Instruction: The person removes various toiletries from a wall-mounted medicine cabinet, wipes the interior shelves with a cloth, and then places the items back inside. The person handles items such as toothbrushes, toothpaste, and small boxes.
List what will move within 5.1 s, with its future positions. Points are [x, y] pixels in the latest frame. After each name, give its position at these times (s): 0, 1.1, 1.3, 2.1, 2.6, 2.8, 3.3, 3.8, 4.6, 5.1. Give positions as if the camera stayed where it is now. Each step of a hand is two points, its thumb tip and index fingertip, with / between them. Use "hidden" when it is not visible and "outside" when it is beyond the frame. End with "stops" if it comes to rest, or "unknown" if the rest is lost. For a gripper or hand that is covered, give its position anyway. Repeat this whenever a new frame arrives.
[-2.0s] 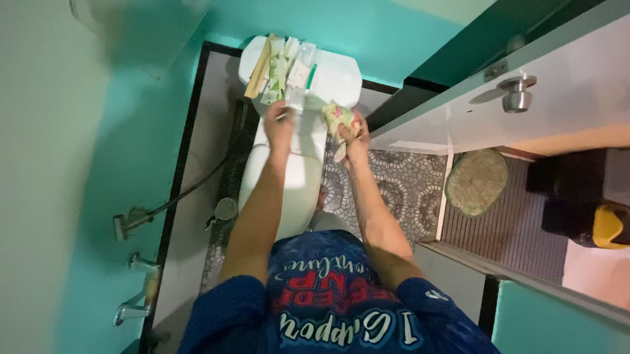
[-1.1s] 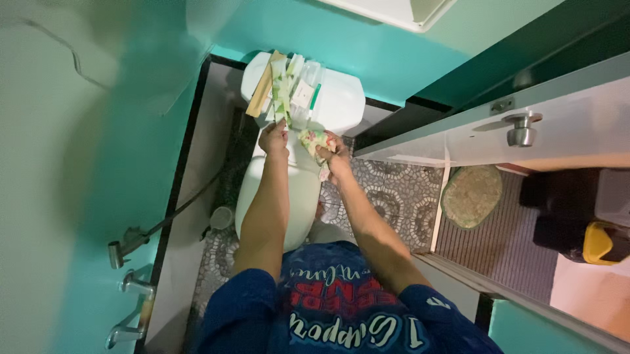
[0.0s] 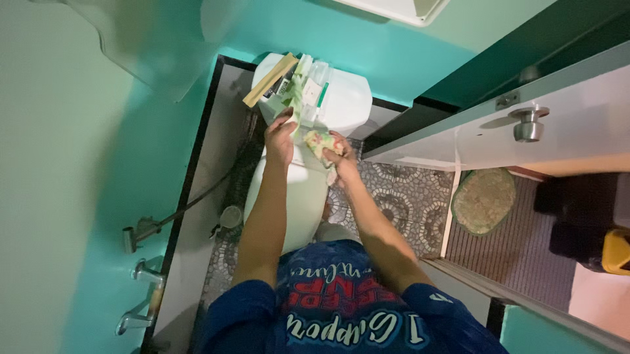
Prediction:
floral cloth: [323, 145] [373, 135] [392, 138] [390, 175] [393, 132] [384, 130] [405, 120] [400, 164] [352, 166] [353, 148]
green and white leaf-print packet: [294, 100] [342, 165] [346, 163] [335, 130] [373, 162] [366, 135] [374, 171] [363, 119] [348, 145] [351, 156]
left hand: [291, 123]/[291, 113] [310, 164]/[334, 137] [299, 137]/[333, 128] [333, 121]/[337, 96] [347, 157]/[378, 132] [321, 137]/[346, 108] [335, 147]/[383, 132] [361, 127]/[347, 97] [311, 150]/[340, 122] [305, 144]/[359, 133]
right hand: [325, 151]/[330, 133] [372, 150]/[384, 134] [392, 147]/[401, 131] [391, 181]/[407, 170] [388, 141]/[403, 115] [381, 146]/[400, 112] [406, 141]/[410, 105] [404, 177]/[401, 159] [352, 183]/[355, 151] [348, 161]/[361, 133]

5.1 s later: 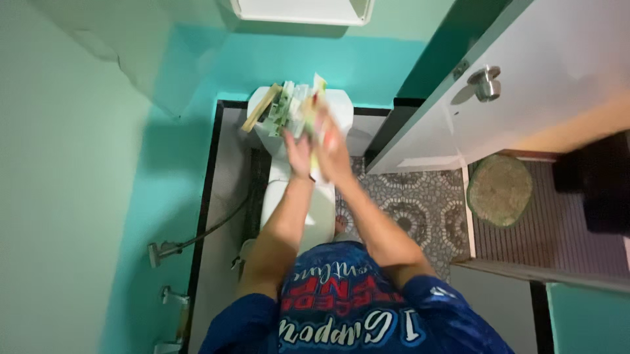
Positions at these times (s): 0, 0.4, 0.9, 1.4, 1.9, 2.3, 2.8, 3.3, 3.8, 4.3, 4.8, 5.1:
floral cloth: [314, 118] [336, 87] [326, 92] [344, 129] [342, 135] [332, 93] [325, 78] [332, 79] [324, 90] [312, 123] [299, 141] [299, 146]
green and white leaf-print packet: [317, 128] [330, 141] [320, 141] [315, 130] [322, 119] [317, 60] outside outside outside stops
left hand: [275, 126]/[317, 104] [303, 149]/[326, 121] [315, 147]/[322, 108] [302, 149]/[318, 113] [287, 134]/[311, 112] [269, 77]/[270, 74] [253, 7]/[251, 10] outside [259, 21]/[255, 18] [267, 131]/[261, 133] [273, 130]/[265, 132] [272, 129]/[267, 128]
right hand: [310, 127]/[321, 106] [327, 98]/[339, 72] [324, 109]/[336, 83] [364, 112]/[358, 107] [352, 105]/[349, 108] [355, 64]/[348, 66] [343, 56]/[336, 57] [352, 56]/[344, 58] [341, 66]/[333, 67] [321, 101]/[316, 102] [301, 121]/[302, 126] [301, 124]/[304, 131]

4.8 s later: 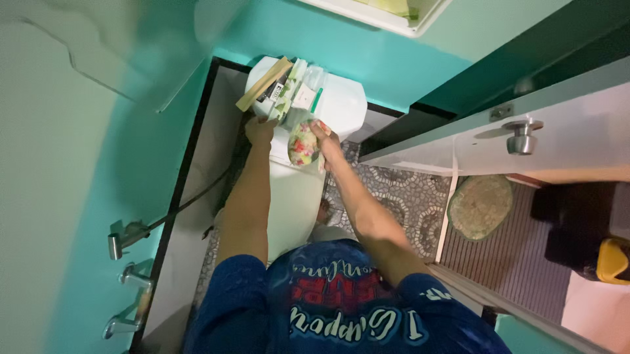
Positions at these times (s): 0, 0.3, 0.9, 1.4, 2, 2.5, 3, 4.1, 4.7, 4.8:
floral cloth: [304, 144] [303, 148] [303, 151] [306, 151] [326, 147] [349, 147] [314, 152] [320, 172] [283, 187] [285, 200]
green and white leaf-print packet: [287, 91] [287, 91] [283, 91] [286, 85] [308, 134] [292, 131] [308, 161] [282, 137] [283, 129] [291, 128]
left hand: [277, 119]/[267, 118] [275, 118]/[270, 115] [277, 109]/[275, 106] [277, 104]/[277, 100] [301, 146]/[300, 131] [292, 128]/[278, 102] [264, 159]/[302, 123] [283, 136]/[266, 108] [242, 162]/[282, 118] [234, 156]/[292, 122]
right hand: [312, 124]/[310, 127] [311, 128]/[311, 132] [311, 130]/[308, 131] [317, 130]/[312, 132] [308, 144]/[313, 136] [340, 159]/[351, 141] [314, 168]/[321, 127] [325, 186]/[320, 160] [285, 203]/[282, 169] [293, 210]/[289, 172]

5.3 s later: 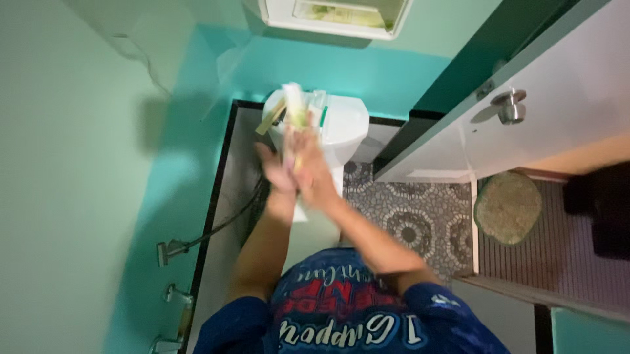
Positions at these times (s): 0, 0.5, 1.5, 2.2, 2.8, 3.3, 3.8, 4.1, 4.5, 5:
floral cloth: [294, 152] [310, 169] [348, 109] [349, 98] [346, 120] [321, 133] [322, 134] [324, 134] [333, 134] [337, 135]
green and white leaf-print packet: [296, 123] [288, 107] [334, 1] hidden hidden [355, 1] [355, 1] hidden hidden hidden
long tan paper packet: [272, 116] [272, 116] [272, 116] [272, 116] [272, 116] [263, 73] stops
left hand: [268, 149]/[282, 115] [286, 95]/[272, 75] outside [308, 20]/[320, 1] [282, 116]/[274, 104] [263, 122]/[260, 103] [260, 123]/[262, 112] [266, 123]/[267, 109] [269, 124]/[262, 105] [265, 122]/[267, 110]
right hand: [296, 163]/[299, 130] [316, 172]/[306, 164] [368, 99]/[358, 93] [375, 86]/[363, 81] [365, 107]/[356, 104] [338, 117]/[328, 117] [336, 118]/[328, 118] [339, 119]/[329, 121] [348, 117]/[339, 119] [351, 118]/[343, 118]

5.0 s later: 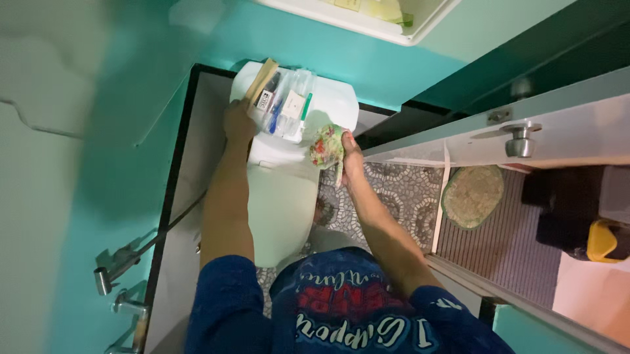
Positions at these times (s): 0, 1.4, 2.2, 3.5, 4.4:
floral cloth: [328, 148] [397, 114] [435, 130] [400, 180] [416, 140]
long tan paper packet: [258, 86] [341, 158] [364, 161] [373, 165] [362, 159]
left hand: [244, 113]/[247, 100] [313, 202]/[320, 179] [328, 207]/[335, 183] [351, 206]/[361, 185] [341, 199]/[349, 177]
right hand: [346, 133]/[336, 128] [410, 108]/[415, 90] [463, 132]/[455, 116] [407, 192]/[411, 164] [433, 142]/[435, 124]

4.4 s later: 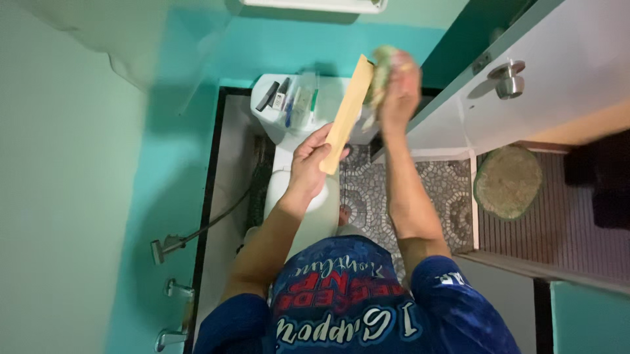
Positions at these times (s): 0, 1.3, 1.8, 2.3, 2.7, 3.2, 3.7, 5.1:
floral cloth: [384, 75] [342, 77] [345, 74] [344, 82] [335, 93] [332, 101] [329, 106] [364, 102]
long tan paper packet: [348, 114] outside hidden hidden hidden hidden hidden hidden
small white box: [303, 100] [303, 100] [303, 100] [303, 100] [303, 100] [293, 96] [294, 95] [335, 105]
left hand: [329, 146]/[333, 125] outside unknown
right hand: [398, 70]/[398, 56] [354, 67]/[351, 59] [361, 63]/[356, 55] [364, 68]/[355, 63] [355, 79]/[346, 75] [347, 87]/[338, 86] [343, 92]/[335, 89] [375, 99]/[378, 84]

